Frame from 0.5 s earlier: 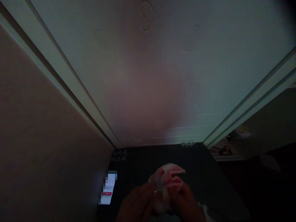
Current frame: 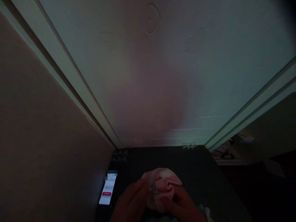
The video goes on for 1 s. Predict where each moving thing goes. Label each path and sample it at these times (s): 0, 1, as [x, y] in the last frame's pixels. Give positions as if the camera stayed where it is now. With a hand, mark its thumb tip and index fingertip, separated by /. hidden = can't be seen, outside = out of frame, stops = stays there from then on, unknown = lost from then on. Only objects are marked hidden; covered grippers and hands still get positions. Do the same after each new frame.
small metal clip: [153, 187] [150, 196]
right hand: [162, 199]/[155, 194] [160, 201]/[156, 200]

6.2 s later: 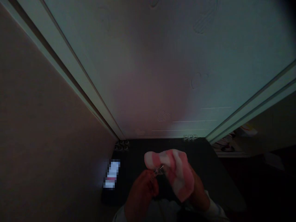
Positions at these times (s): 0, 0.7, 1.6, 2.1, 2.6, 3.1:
pink and white striped cloth: hidden [168, 181] [169, 179] [159, 180] [160, 179] [162, 178]
small metal clip: [159, 170] hidden hidden hidden [157, 177] [159, 177]
left hand: [151, 172]/[155, 179] [161, 181]/[161, 185] [160, 191]/[159, 193] [160, 186]/[158, 188] [153, 186]/[153, 191] [157, 185]/[156, 191]

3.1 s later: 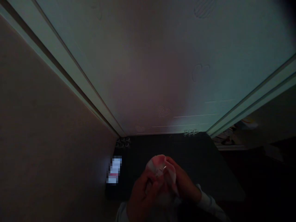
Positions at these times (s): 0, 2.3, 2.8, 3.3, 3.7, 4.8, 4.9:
pink and white striped cloth: [163, 173] [151, 175] [151, 178] [155, 181] [158, 185] [154, 176] [153, 173]
small metal clip: [160, 171] hidden hidden hidden hidden [149, 171] hidden
left hand: [158, 180]/[158, 185] [149, 168]/[153, 172] [150, 175]/[151, 175] [147, 172]/[152, 174] [156, 183]/[151, 178] [146, 165]/[152, 176] [147, 166]/[150, 178]
right hand: [165, 162]/[158, 163] [159, 179]/[150, 178] [156, 187]/[145, 182] [157, 183]/[146, 177] [155, 182]/[147, 180] [157, 179]/[149, 173] [157, 178]/[149, 173]

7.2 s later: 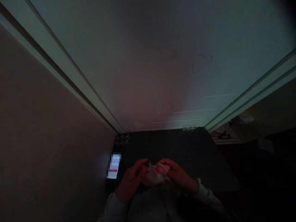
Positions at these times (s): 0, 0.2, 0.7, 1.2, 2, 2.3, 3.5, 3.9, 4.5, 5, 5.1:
pink and white striped cloth: [157, 175] [157, 173] [158, 181] [162, 182] [160, 168] [159, 171] [159, 172] [160, 179] [160, 179] [161, 181] [162, 183]
small metal clip: [152, 166] [154, 167] [153, 170] [155, 171] [156, 167] [156, 167] [154, 166] [155, 170] [154, 168] [154, 170] [155, 173]
left hand: [146, 169]/[148, 161] [149, 168]/[152, 164] [150, 176]/[152, 166] [150, 176]/[153, 168] [152, 163]/[155, 165] [153, 167]/[154, 163] [149, 165]/[151, 160] [153, 175]/[155, 167] [152, 173]/[152, 160] [154, 174]/[155, 166] [156, 179]/[156, 169]
right hand: [159, 170]/[157, 167] [158, 172]/[157, 170] [160, 174]/[156, 171] [161, 172]/[165, 173] [163, 170]/[155, 162] [164, 173]/[154, 169] [162, 171]/[155, 168] [163, 176]/[157, 174] [163, 172]/[160, 170] stops

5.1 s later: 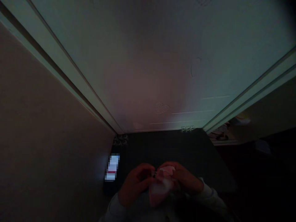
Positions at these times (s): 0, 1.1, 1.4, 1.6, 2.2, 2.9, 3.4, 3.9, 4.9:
pink and white striped cloth: [161, 184] [164, 185] [163, 184] [162, 177] [163, 183] [160, 178] [161, 178] [160, 180] [156, 173]
small metal clip: [154, 174] [155, 171] [154, 169] [155, 166] [154, 173] [153, 169] [153, 173] [154, 169] [145, 161]
left hand: [155, 180]/[154, 170] [154, 178]/[155, 168] [154, 177]/[152, 159] [153, 177]/[151, 158] [153, 179]/[154, 169] [149, 171]/[151, 162] [151, 178]/[153, 168] [152, 176]/[152, 164] [153, 168]/[152, 164]
right hand: [162, 174]/[159, 171] [163, 171]/[162, 170] [163, 170]/[161, 168] [163, 168]/[161, 166] [163, 176]/[160, 173] [160, 174]/[157, 171] [169, 182]/[157, 174] [162, 174]/[157, 168] [157, 173]/[151, 166]

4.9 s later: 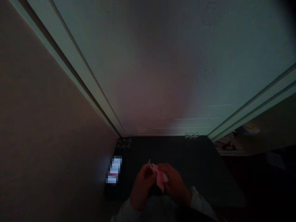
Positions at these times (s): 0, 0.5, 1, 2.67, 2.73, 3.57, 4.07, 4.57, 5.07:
pink and white striped cloth: [160, 177] [156, 178] [161, 181] hidden [161, 167] [161, 168] [161, 169] [159, 181] [161, 180]
small metal clip: [150, 164] [145, 167] [153, 163] [155, 166] [155, 166] [153, 163] [155, 168] [156, 172] [154, 169]
left hand: [157, 171]/[156, 167] [151, 166]/[152, 169] [152, 166]/[152, 165] [150, 166]/[150, 164] [149, 165]/[149, 164] [145, 163]/[146, 162] [150, 165]/[151, 163] [153, 170]/[153, 166] [148, 165]/[149, 164]
right hand: [161, 177]/[155, 170] [160, 181]/[155, 172] [161, 169]/[160, 167] unknown

